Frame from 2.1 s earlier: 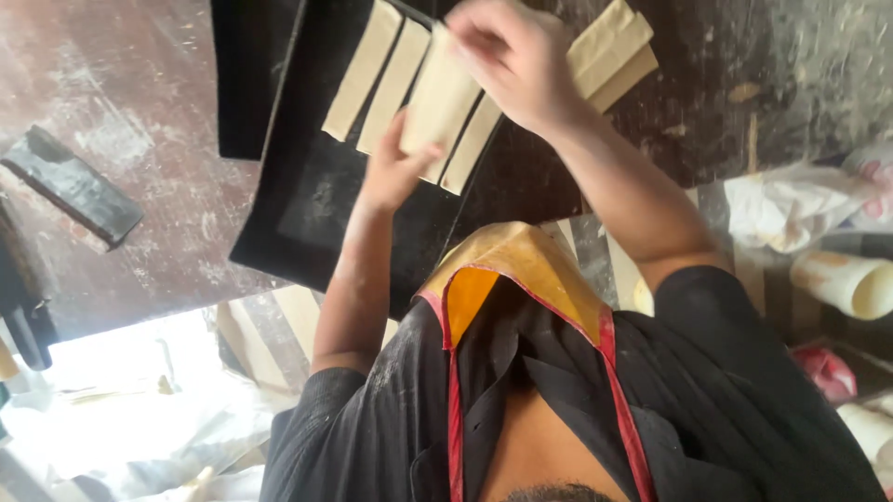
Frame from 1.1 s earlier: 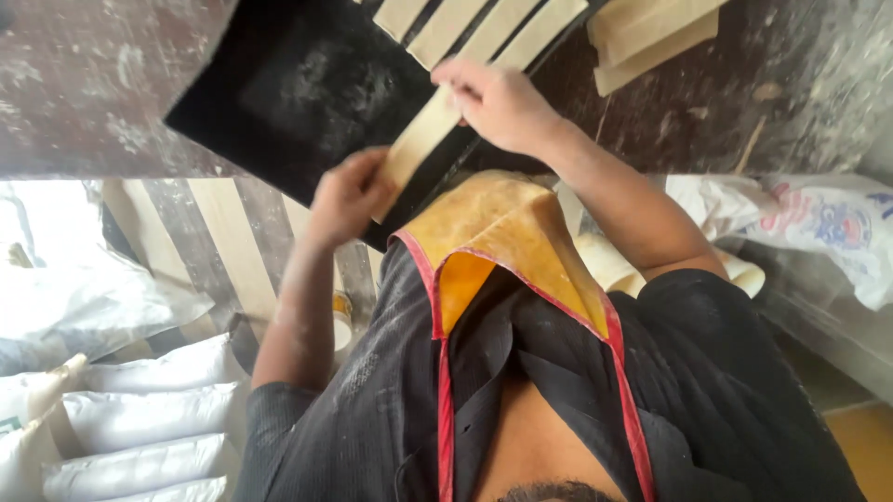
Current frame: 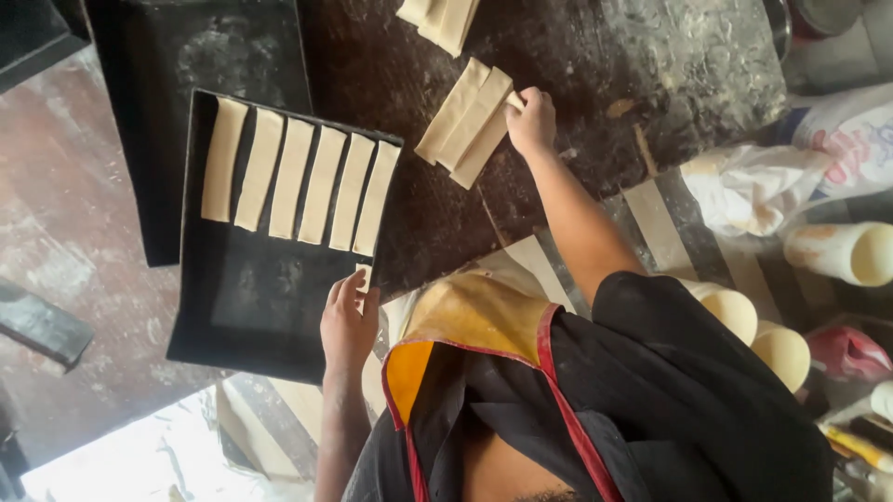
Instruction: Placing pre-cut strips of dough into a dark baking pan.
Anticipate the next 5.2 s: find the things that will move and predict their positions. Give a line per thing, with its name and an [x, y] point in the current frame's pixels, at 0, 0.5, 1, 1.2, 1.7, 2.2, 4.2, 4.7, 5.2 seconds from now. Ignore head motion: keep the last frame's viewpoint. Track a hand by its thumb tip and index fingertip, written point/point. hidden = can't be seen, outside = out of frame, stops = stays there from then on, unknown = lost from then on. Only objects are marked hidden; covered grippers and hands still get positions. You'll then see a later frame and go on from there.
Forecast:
dough strip: [488, 125] [382, 232] [367, 241] [366, 269] stops
dough strip: hidden hidden hidden [358, 250] [338, 251] [344, 260] stops
dough strip: hidden hidden hidden hidden hidden hidden [457, 103] [270, 240] [261, 243]
left hand: [374, 290]/[364, 273] [390, 262]/[356, 229] [366, 278]/[352, 260] [367, 272]/[335, 247] [341, 277]/[319, 261] [327, 283]/[298, 267] [406, 215]/[390, 199] [290, 262]/[270, 243] [274, 264]/[263, 255]
right hand: [508, 107]/[521, 99] [385, 224]/[373, 213] [361, 212]/[358, 204] [353, 242]/[348, 238] [338, 225]/[341, 219] [341, 203]/[337, 196] [475, 76]/[471, 72] [269, 196]/[263, 200] unknown

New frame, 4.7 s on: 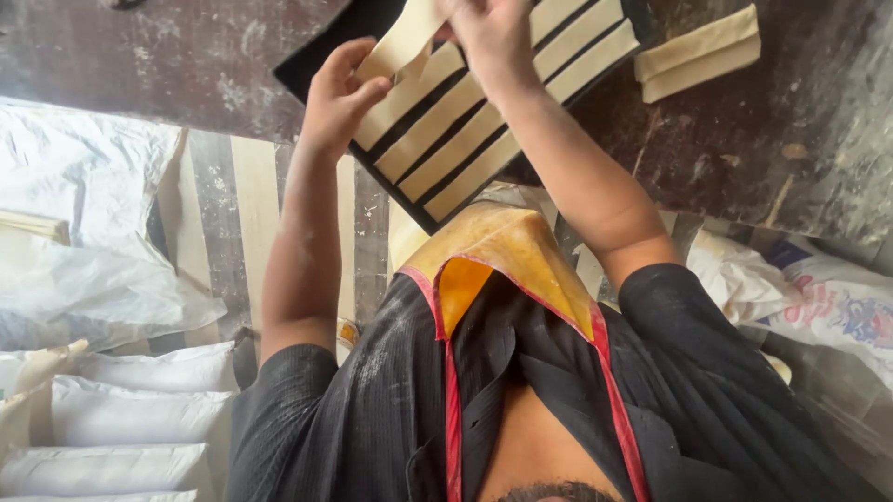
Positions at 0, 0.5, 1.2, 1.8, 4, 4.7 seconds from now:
dark baking pan: [453, 84] [453, 84] [453, 84] [542, 18] hidden hidden
dough strip: [402, 42] [379, 35] outside outside hidden hidden
dough strip: [698, 56] [698, 56] [698, 56] [698, 56] [687, 16] [573, 21]
left hand: [388, 81]/[374, 43] [369, 69]/[359, 49] [300, 73]/[263, 55] [387, 117]/[373, 63] [409, 48]/[395, 2] [564, 43]/[553, 25]

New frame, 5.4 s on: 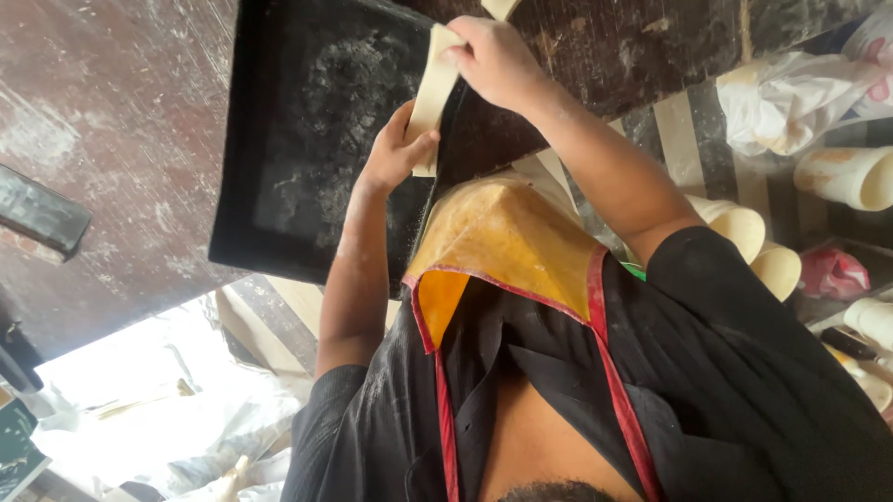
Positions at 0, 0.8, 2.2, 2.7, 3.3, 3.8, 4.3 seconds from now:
dough strip: [434, 98] [446, 119] stops
dough strip: hidden [418, 84] [397, 111] stops
dough strip: hidden hidden [377, 94] [377, 94] [387, 68] [382, 87] [379, 104]
dough strip: hidden hidden [308, 79] [290, 87] stops
dough strip: hidden hidden hidden hidden hidden [376, 87] [266, 69]
left hand: [438, 134]/[423, 102] [417, 127]/[406, 107] [341, 104]/[332, 98] [307, 108]/[303, 112] [397, 125]/[388, 114] [367, 125]/[363, 124] [272, 121]/[252, 119]
right hand: [445, 60]/[450, 50] [430, 42]/[431, 33] [364, 13]/[373, 13] outside [427, 44]/[429, 47] [392, 59]/[389, 53] [295, 15]/[314, 22]

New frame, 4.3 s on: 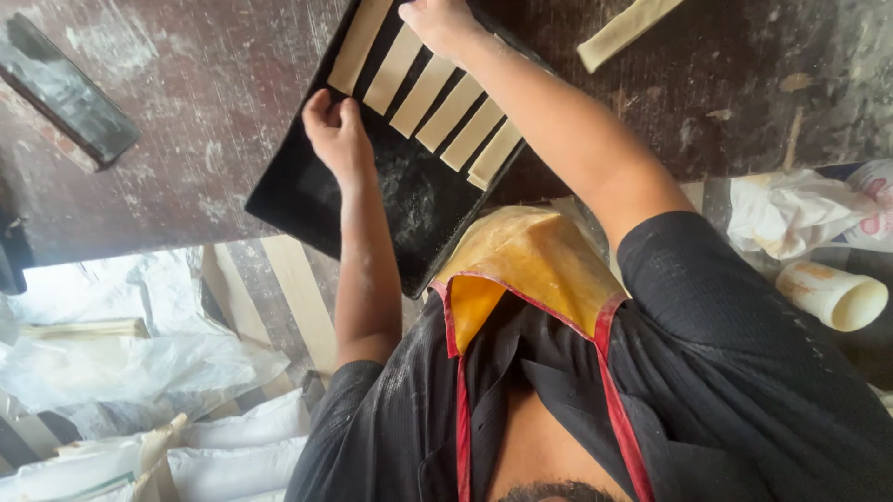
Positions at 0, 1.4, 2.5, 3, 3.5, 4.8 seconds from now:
dough strip: [359, 45] hidden hidden hidden hidden [258, 39]
dough strip: hidden [438, 192] hidden hidden hidden [369, 237]
dough strip: hidden hidden hidden hidden [428, 173] [349, 221]
left hand: [347, 95]/[326, 86] [439, 214]/[433, 197] [425, 217]/[421, 209] [460, 176]/[449, 170] [423, 200]/[415, 194] [405, 197]/[400, 188]
right hand: [404, 6]/[418, 18] [467, 175]/[455, 160] [514, 116]/[509, 112] unknown

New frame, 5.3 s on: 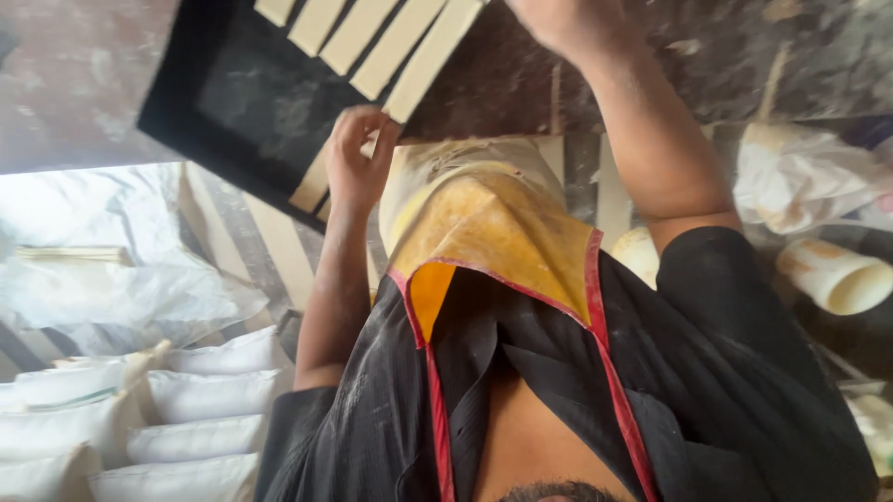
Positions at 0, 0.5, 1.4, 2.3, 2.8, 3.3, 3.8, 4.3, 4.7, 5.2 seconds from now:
dough strip: hidden [340, 114] [331, 169] [331, 169] [331, 169] [331, 169] [331, 169] [331, 169] [310, 145] outside
dough strip: hidden hidden [315, 130] [272, 126] stops
dough strip: hidden hidden hidden [263, 107] [236, 99] [209, 90] stops
dough strip: hidden hidden hidden hidden [317, 98] [615, 18] [615, 18] [615, 18] [615, 18] [578, 35]
left hand: [391, 127]/[380, 117] [335, 147]/[331, 123] [317, 154]/[295, 134] [282, 132]/[267, 107] [308, 145]/[255, 91] [428, 129]/[429, 102] [253, 130]/[243, 105] [288, 171]/[283, 159] [314, 165]/[311, 151] [314, 213]/[290, 195]

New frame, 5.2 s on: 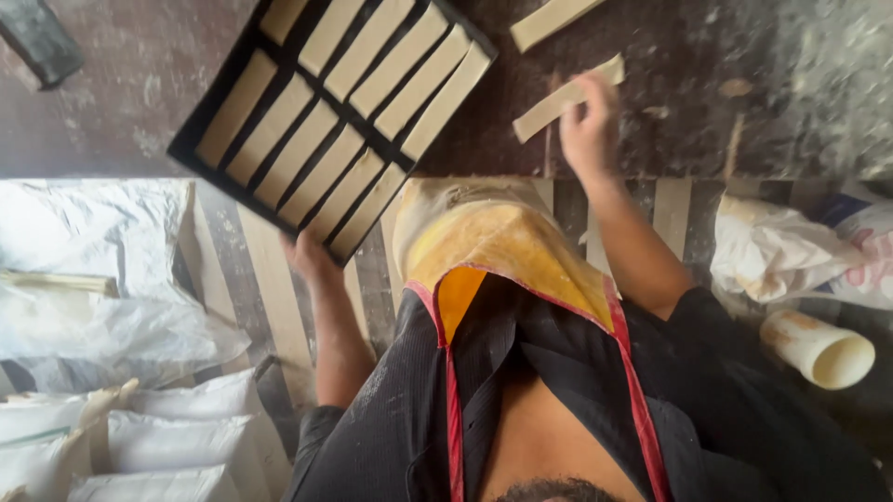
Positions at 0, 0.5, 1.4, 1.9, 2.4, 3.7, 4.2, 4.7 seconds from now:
dark flour-stained baking pan: [332, 100] outside outside outside outside hidden hidden hidden
smooth dark baking pan: hidden hidden outside hidden outside [329, 9] stops
dough strip: [565, 99] [563, 108] [577, 128] [608, 113] [613, 99] [450, 12] outside outside
left hand: [311, 227]/[290, 210] [301, 141]/[274, 111] outside outside [117, 162]/[130, 140] [404, 88]/[407, 73] [375, 101]/[361, 77] [454, 18]/outside
right hand: [568, 103]/[572, 82] [607, 92]/[626, 74] [623, 99]/[630, 97] [659, 89]/[666, 86] [661, 82]/[670, 75] unknown

